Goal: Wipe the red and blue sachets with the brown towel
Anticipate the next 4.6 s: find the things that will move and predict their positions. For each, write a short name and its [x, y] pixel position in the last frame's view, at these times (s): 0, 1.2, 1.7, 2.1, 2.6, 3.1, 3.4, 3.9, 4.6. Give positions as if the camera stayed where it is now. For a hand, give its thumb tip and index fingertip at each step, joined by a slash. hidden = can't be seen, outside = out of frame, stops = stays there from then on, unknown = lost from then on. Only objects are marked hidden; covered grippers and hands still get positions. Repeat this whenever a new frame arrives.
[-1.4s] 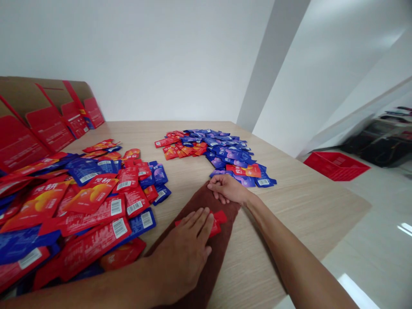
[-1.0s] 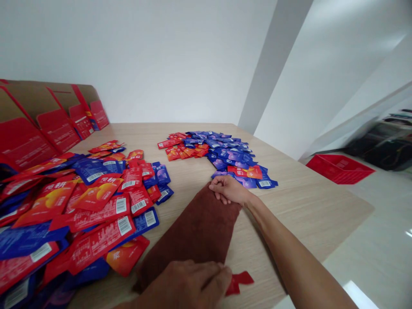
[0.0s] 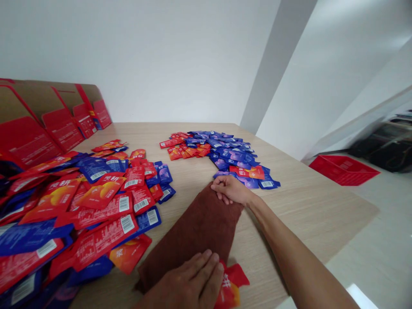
brown towel: [196, 234] [199, 235] [197, 245] [194, 245] [199, 236] [196, 235] [193, 239] [212, 250] [206, 253]
red sachet: [227, 288] [228, 291] [167, 221] [135, 184] [105, 150] stops
red sachet: hidden hidden hidden hidden hidden [180, 152] [192, 165] [211, 216] [215, 238]
left hand: [208, 288]/[221, 266] [207, 307]/[220, 283] [87, 155]/[94, 147] unknown

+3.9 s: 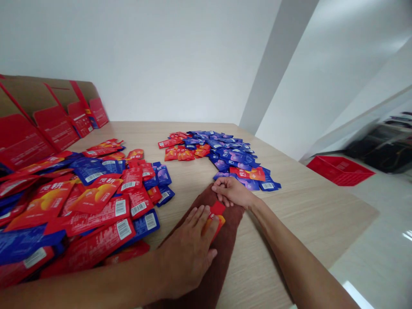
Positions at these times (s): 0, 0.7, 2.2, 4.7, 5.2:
brown towel: [212, 255] [206, 258] [194, 260] [195, 243] [199, 245]
red sachet: [211, 220] [215, 242] [206, 225] hidden [133, 174]
left hand: [211, 254]/[220, 222] [205, 256]/[215, 230] [200, 227]/[209, 212] unknown

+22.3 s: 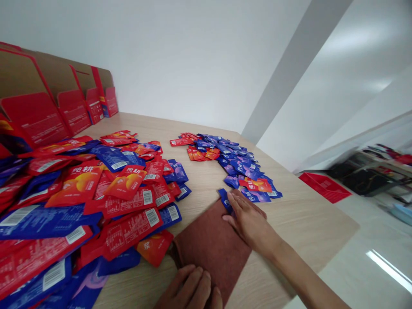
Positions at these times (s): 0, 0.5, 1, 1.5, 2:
brown towel: [212, 245] [207, 251] [214, 243] stops
blue sachet: [227, 203] [225, 234] [225, 201] [234, 193] [213, 225]
right hand: [226, 212]/[224, 194] [231, 215]/[219, 203] [227, 200]/[221, 194] [245, 202]/[231, 192] [212, 239]/[199, 223]

